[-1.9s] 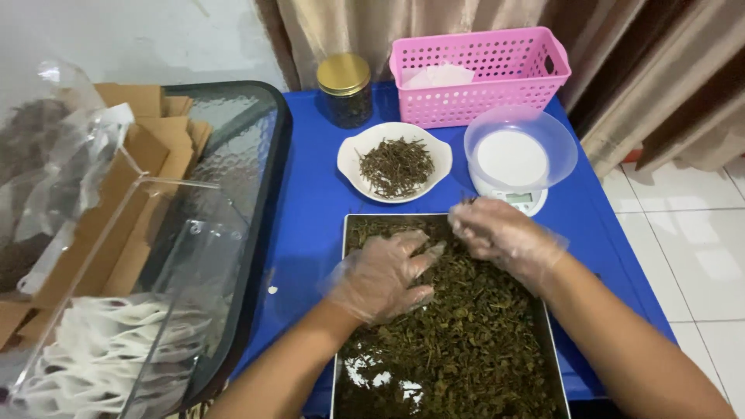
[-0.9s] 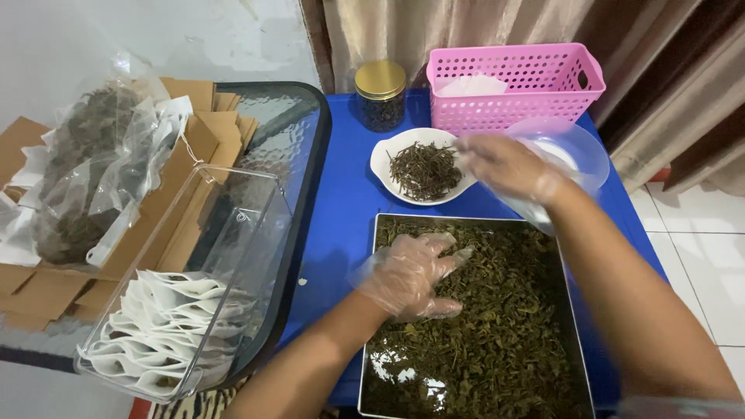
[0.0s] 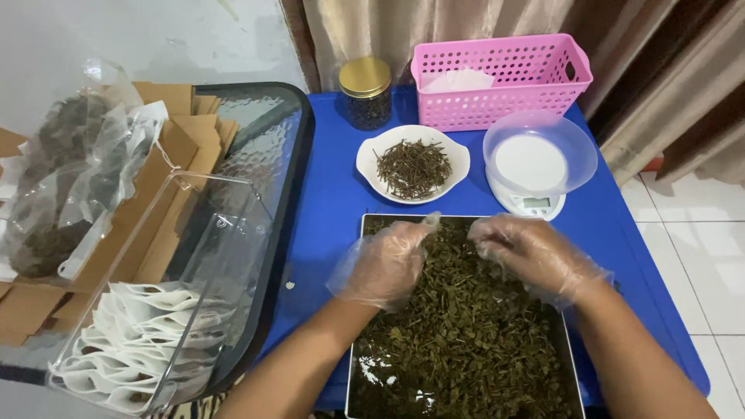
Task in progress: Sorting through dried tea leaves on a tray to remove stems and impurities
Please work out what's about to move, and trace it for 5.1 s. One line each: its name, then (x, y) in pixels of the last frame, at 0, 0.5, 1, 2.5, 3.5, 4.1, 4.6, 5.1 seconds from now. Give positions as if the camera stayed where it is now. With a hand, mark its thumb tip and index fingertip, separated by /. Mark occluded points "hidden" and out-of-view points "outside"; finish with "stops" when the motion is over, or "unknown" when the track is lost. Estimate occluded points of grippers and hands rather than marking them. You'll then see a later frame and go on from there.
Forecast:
left hand: (410, 256)/(432, 227) (428, 255)/(437, 238) (418, 246)/(435, 249) (419, 252)/(427, 261) (443, 285)/(432, 276) (442, 276)/(430, 274) (447, 262)/(445, 261) (451, 255)/(453, 244)
right hand: (482, 248)/(472, 239) (491, 254)/(471, 230) (479, 246)/(468, 230) (493, 243)/(484, 249) (480, 258)/(477, 259) (460, 292)/(454, 270) (462, 268)/(458, 267) (469, 260)/(452, 252)

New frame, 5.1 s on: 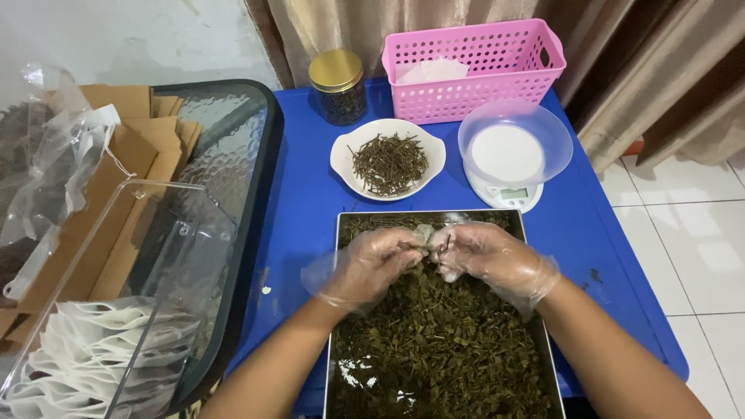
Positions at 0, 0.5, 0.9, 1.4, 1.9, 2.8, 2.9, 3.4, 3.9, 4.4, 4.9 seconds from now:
small pinch of tea stems: (428, 248) (426, 251) (424, 248) (441, 248) (436, 253) hidden hidden hidden (468, 236) (471, 233) (461, 232)
left hand: (424, 253)/(426, 242) (417, 254)/(423, 244) (411, 247)/(417, 238) (415, 275)/(427, 268) (421, 273)/(413, 269) (416, 250)/(427, 227) (412, 249)/(421, 227) (430, 285)/(444, 251) (418, 281)/(423, 263) (406, 251)/(420, 238) (397, 260)/(412, 231)
right hand: (443, 257)/(427, 249) (439, 261)/(425, 253) (439, 262)/(423, 263) (447, 244)/(427, 247) (441, 249)/(431, 256) (440, 280)/(443, 262) (443, 288)/(444, 262) (448, 276)/(448, 267) (456, 236)/(452, 238) (473, 213)/(463, 225) (463, 227)/(447, 227)

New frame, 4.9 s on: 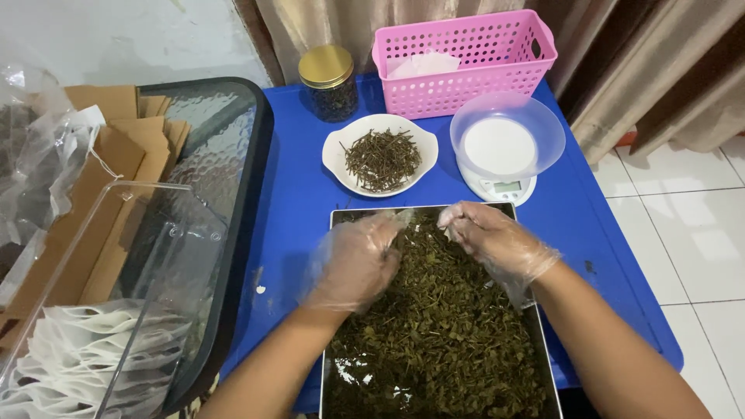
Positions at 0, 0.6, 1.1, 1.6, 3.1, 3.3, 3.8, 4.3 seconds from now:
small pinch of tea stems: (453, 227) hidden hidden hidden hidden hidden (447, 246) (437, 243)
left hand: (390, 256)/(404, 226) (393, 259)/(394, 241) (397, 257)/(408, 249) (407, 248)/(413, 233) (424, 290)/(421, 256) (421, 285)/(420, 260) (421, 266)/(426, 239) (423, 279)/(423, 261)
right hand: (455, 222)/(439, 222) (445, 234)/(431, 241) (431, 277)/(426, 246) (433, 258)/(430, 250) (440, 277)/(436, 247) (438, 269)/(436, 253) (432, 258)/(423, 254) (434, 239)/(433, 248)

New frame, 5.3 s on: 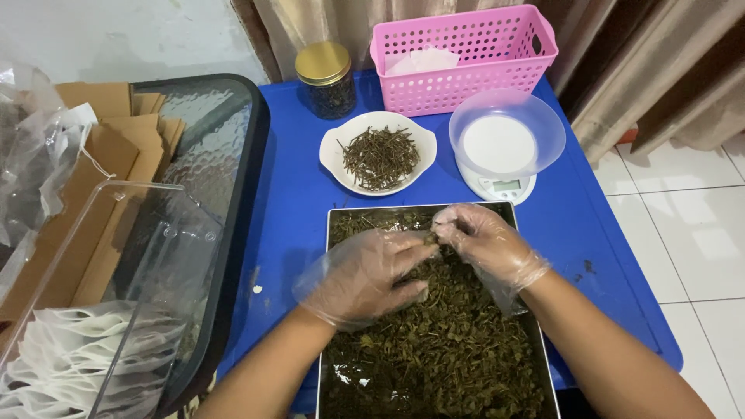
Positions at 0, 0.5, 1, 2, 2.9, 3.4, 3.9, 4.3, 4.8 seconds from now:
small pinch of tea stems: (439, 234) (443, 232) (449, 217) hidden hidden hidden hidden hidden hidden
handful of dried tea leaves: hidden hidden hidden hidden (422, 253) (417, 241) (409, 235) (392, 233) (391, 234)
left hand: (429, 283)/(431, 250) (419, 265)/(415, 261) (422, 295)/(418, 272) (403, 275)/(396, 252) (422, 313)/(414, 266) (394, 264)/(406, 239) (390, 239)/(401, 224) (393, 236)/(399, 213) (404, 243)/(400, 203)
right hand: (436, 223)/(431, 221) (452, 218)/(442, 217) (462, 209)/(452, 206) (419, 154)/(408, 140) (436, 253)/(426, 245) (446, 240)/(423, 213) (456, 221)/(430, 209) (430, 249)/(409, 243) (434, 247)/(420, 231)

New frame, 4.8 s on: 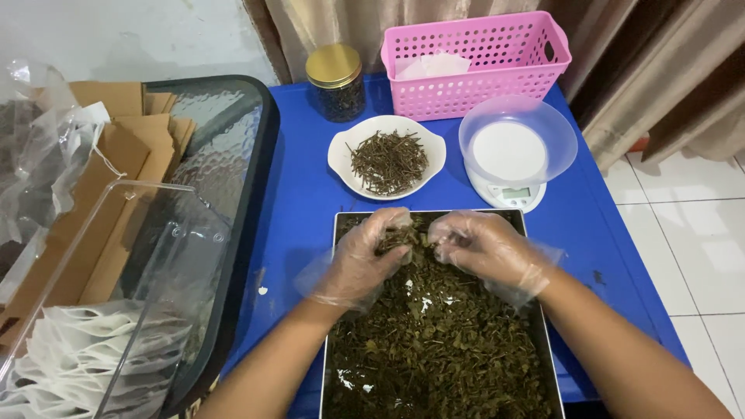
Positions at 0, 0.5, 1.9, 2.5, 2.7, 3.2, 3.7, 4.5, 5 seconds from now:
handful of dried tea leaves: (399, 240) (401, 245) (404, 260) (400, 246) (397, 250) (395, 248) (397, 246) (395, 248) (394, 255)
small pinch of tea stems: hidden hidden hidden hidden hidden (431, 238) (433, 236) (431, 245) (441, 251)
left hand: (412, 249)/(409, 208) (417, 257)/(417, 213) (426, 281)/(436, 219) (419, 254)/(421, 219) (431, 263)/(430, 230) (431, 261)/(427, 229) (428, 258)/(428, 233) (426, 259)/(426, 231) (431, 263)/(428, 236)
right hand: (442, 254)/(428, 237) (443, 239)/(426, 236) (422, 273)/(412, 261) (434, 246)/(419, 231) (423, 259)/(410, 237) (435, 239)/(423, 227) (433, 246)/(419, 229) (436, 243)/(419, 231) (428, 265)/(422, 253)

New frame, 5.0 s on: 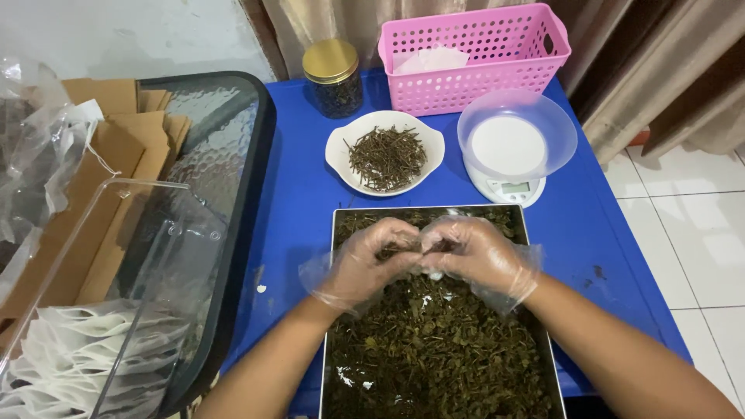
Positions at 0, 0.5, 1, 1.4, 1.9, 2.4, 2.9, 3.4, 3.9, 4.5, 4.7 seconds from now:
handful of dried tea leaves: (392, 250) (394, 247) (399, 255) (400, 258) (399, 265) (398, 255) (392, 252) hidden hidden hidden hidden
small pinch of tea stems: (439, 246) (431, 229) hidden hidden hidden (439, 232) (440, 226) (416, 141) hidden hidden hidden
left hand: (429, 257)/(426, 231) (427, 251)/(424, 224) (424, 272)/(426, 223) (424, 277)/(428, 219) (420, 280)/(428, 216) (417, 267)/(420, 211) (414, 258)/(422, 245) (430, 297)/(425, 274) (421, 336)/(436, 276) (415, 275)/(406, 227) (393, 252)/(400, 227)
right hand: (426, 259)/(420, 247) (437, 234)/(436, 226) (431, 255)/(428, 250) (427, 264)/(410, 243) (421, 260)/(413, 260) (433, 243)/(428, 230) (439, 232)/(437, 222) (419, 168)/(405, 134) (409, 135)/(407, 112) (435, 307)/(452, 256) (464, 271)/(452, 247)

